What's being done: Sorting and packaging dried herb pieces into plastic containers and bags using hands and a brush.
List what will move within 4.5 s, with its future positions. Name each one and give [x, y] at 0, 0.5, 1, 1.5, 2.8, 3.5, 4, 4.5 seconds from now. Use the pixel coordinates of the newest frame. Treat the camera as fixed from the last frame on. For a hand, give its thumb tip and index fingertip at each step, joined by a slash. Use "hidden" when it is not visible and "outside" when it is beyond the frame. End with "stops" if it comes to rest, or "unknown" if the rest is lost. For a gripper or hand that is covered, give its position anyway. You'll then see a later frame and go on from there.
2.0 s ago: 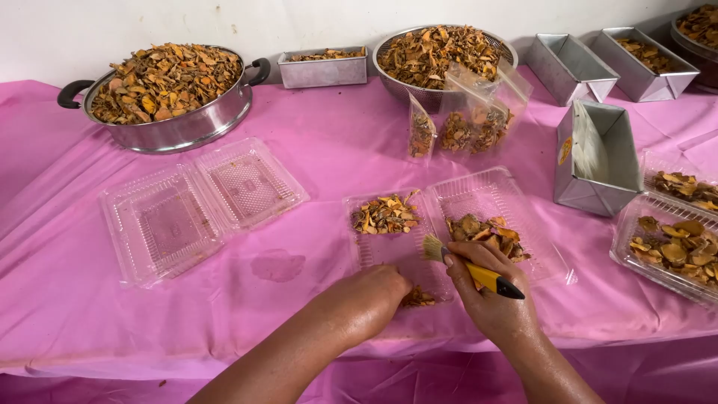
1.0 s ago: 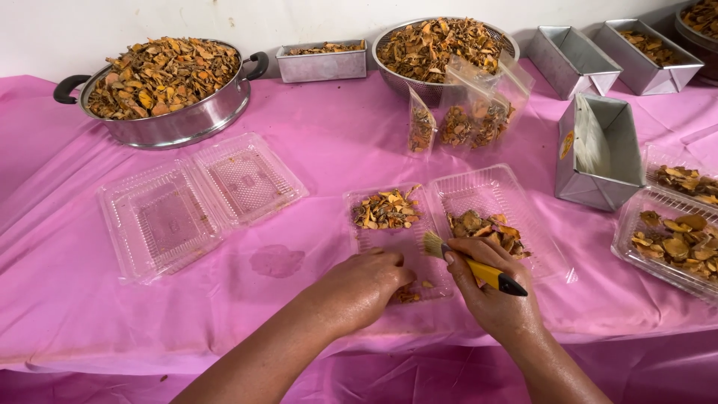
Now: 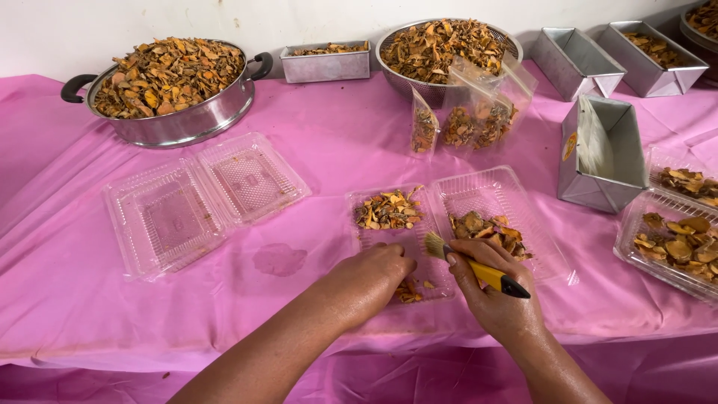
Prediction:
yellow-handled paintbrush: [479, 269] [479, 269] [493, 265] [487, 278] [531, 249] [509, 266] [464, 269] [464, 269]
left hand: [384, 285]/[395, 289] [389, 288]/[394, 298] [379, 288]/[398, 294] [407, 264]/[414, 250] [406, 225]/[405, 211] [395, 269]/[425, 271] [403, 300]/[440, 297] [380, 298]/[392, 307]
right hand: [452, 257]/[448, 247] [453, 257]/[448, 245] [467, 255]/[462, 244] [467, 268]/[449, 258] [507, 234]/[494, 223] [483, 257]/[474, 245] [443, 259]/[440, 248] [444, 259]/[440, 249]

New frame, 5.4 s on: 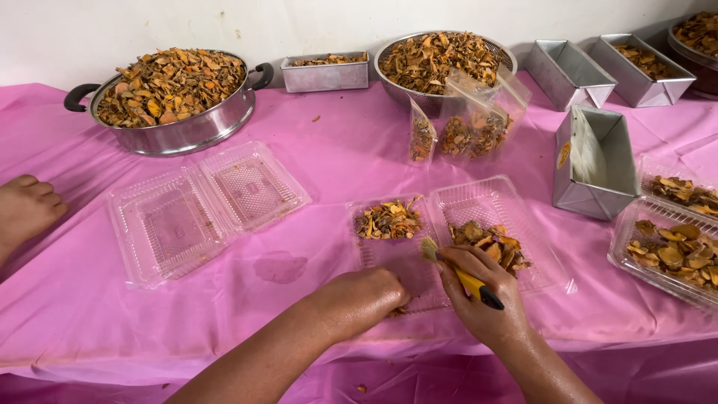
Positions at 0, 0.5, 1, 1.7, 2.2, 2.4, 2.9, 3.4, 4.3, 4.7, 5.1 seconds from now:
yellow-handled paintbrush: [463, 276] [504, 263] [485, 253] [512, 262] [468, 286] [459, 288] [459, 286] [455, 285] [480, 283] [506, 270] [488, 279]
left hand: [381, 309]/[379, 317] [397, 275]/[411, 271] [404, 230]/[408, 228] [396, 267]/[391, 282] [391, 299]/[383, 303] [377, 315]/[377, 314] [359, 313]/[367, 322] [377, 307]/[376, 300] [359, 316]/[367, 314] [395, 250]/[397, 243] [384, 210]/[386, 205]
right hand: [444, 264]/[440, 255] [483, 248]/[472, 235] [465, 244]/[454, 230] [490, 248]/[479, 237] [440, 279]/[435, 268] [439, 277]/[432, 271] [436, 276]/[431, 268] [435, 275]/[428, 269] [451, 273]/[448, 262] [487, 254]/[473, 240] [466, 267]/[453, 256]

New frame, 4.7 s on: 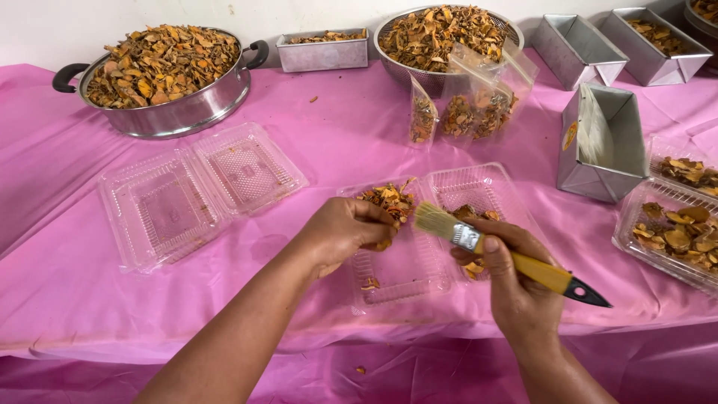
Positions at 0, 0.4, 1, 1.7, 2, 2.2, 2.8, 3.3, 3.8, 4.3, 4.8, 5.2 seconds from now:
yellow-handled paintbrush: [507, 256] [488, 265] [489, 275] [493, 277] [513, 269] [490, 272] [500, 280] [537, 263] [554, 235] [557, 221] [502, 215] [536, 170]
clear clamshell container with herbs: [436, 233] [436, 233] [436, 233] [436, 233] [436, 233] [436, 233] [435, 238] [452, 232] [453, 233] [447, 234] [414, 223] [409, 214]
left hand: [393, 235]/[395, 228] [382, 195]/[384, 189] [351, 288]/[362, 289] [354, 293]/[357, 298] [400, 263]/[412, 258] [401, 228]/[406, 221] [376, 210]/[381, 199] [356, 238]/[369, 239] [427, 322]/[427, 321] [437, 336]/[428, 302] [470, 290]/[472, 281] [461, 287]/[463, 273]
right hand: [488, 239]/[473, 225] [465, 253]/[453, 242] [463, 260]/[452, 250] [468, 261]/[459, 250] [488, 254]/[474, 239] [465, 259]/[449, 245] [469, 272]/[462, 253] [504, 258]/[498, 244] [517, 237]/[505, 223] [522, 217]/[525, 216] [476, 217]/[470, 208] [518, 165]/[511, 168]

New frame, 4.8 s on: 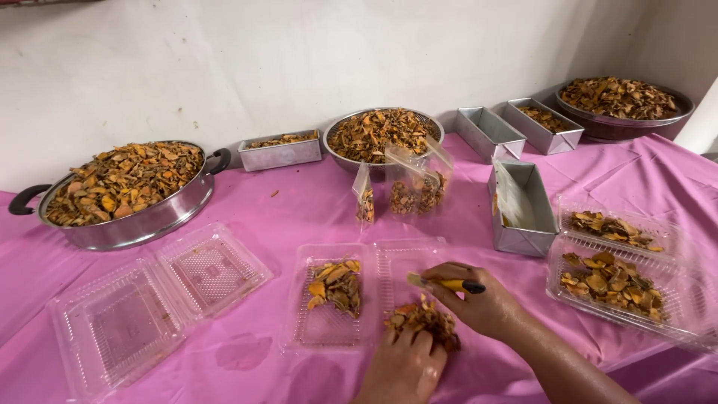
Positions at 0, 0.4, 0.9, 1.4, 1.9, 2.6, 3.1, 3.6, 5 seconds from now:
yellow-handled paintbrush: [447, 284] [467, 239] [384, 205] [343, 230] [350, 235] stops
clear zip bag: hidden hidden hidden hidden hidden [368, 213] [334, 218] [328, 231] [344, 228]
left hand: [437, 359]/[437, 350] [430, 357]/[429, 342] [310, 232]/[313, 223] [308, 250]/[305, 234] [301, 261]/[306, 238] [324, 249]/[290, 190] [321, 235]/[247, 213] [318, 236]/[321, 219] [336, 250]/[299, 200]
right hand: [428, 287]/[423, 278] [455, 235]/[451, 238] [380, 212]/[376, 213] [370, 205]/[387, 197] [495, 194]/[507, 177] [410, 201]/[400, 188] [377, 222]/[371, 206] [358, 229]/[353, 187] [381, 209]/[378, 208]

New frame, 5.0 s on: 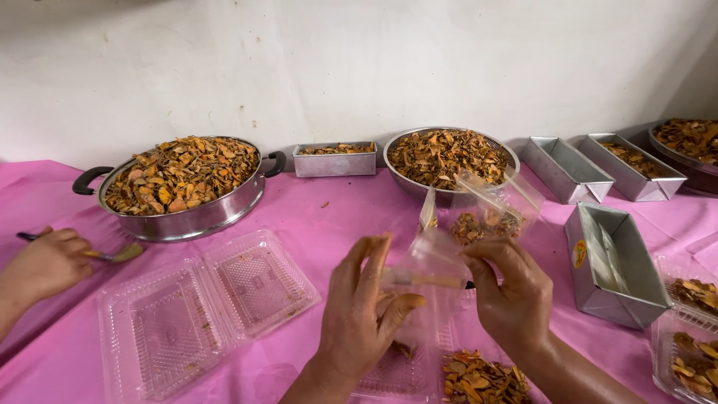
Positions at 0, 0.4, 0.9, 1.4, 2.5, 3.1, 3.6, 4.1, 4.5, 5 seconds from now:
clear zip bag: [429, 275] [417, 266] [385, 290] [394, 302] [370, 315] [382, 311] [391, 314] [389, 310] [384, 310] [408, 279]
bunch of small dried herb pieces: [482, 378] [482, 378] [482, 378] [482, 378] [482, 378] [482, 381] [478, 373] [461, 304] [451, 298] [409, 284]
left hand: [422, 305]/[384, 238] [442, 323]/[395, 243] [418, 321]/[397, 241] [428, 326]/[413, 251] [441, 331]/[414, 253] [437, 339]/[432, 257] [446, 341]/[460, 248] [453, 345]/[453, 254] [453, 333]/[444, 248] [453, 299]/[366, 217]
right hand: [469, 256]/[467, 255] [434, 268]/[433, 269] [433, 288]/[416, 285] [435, 294]/[414, 287] [441, 323]/[418, 334] [494, 389]/[443, 352] [482, 342]/[467, 328] [462, 311]/[452, 293] [448, 307]/[437, 284] [497, 287]/[487, 272]

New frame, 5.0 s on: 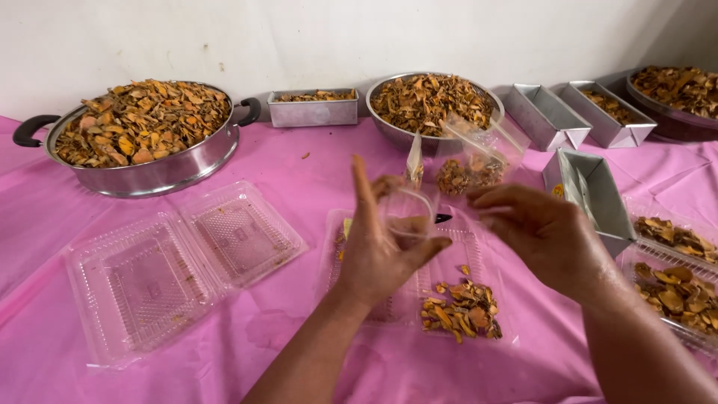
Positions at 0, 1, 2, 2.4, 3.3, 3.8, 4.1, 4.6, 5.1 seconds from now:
clear zip bag: [402, 219] [380, 245] [403, 224] [394, 215] [383, 246] [400, 241] [383, 204] [397, 231] [386, 238]
bunch of small dried herb pieces: [402, 224] hidden [405, 224] [389, 222] [412, 235] [422, 241] [379, 201] [415, 234] hidden
left hand: [446, 237]/[357, 156] [444, 270]/[430, 186] [445, 247]/[356, 160] [434, 227]/[351, 158] [442, 274]/[451, 206] [458, 263]/[397, 175] [406, 222]/[314, 152] [442, 264]/[411, 191] [452, 270]/[426, 190]
right hand: [487, 225]/[477, 212] [440, 230]/[441, 198] [463, 207]/[451, 189] [456, 318]/[430, 289] [439, 249]/[439, 236] [451, 218]/[433, 218] [487, 226]/[475, 216] [442, 309]/[425, 301] [472, 251]/[462, 239]

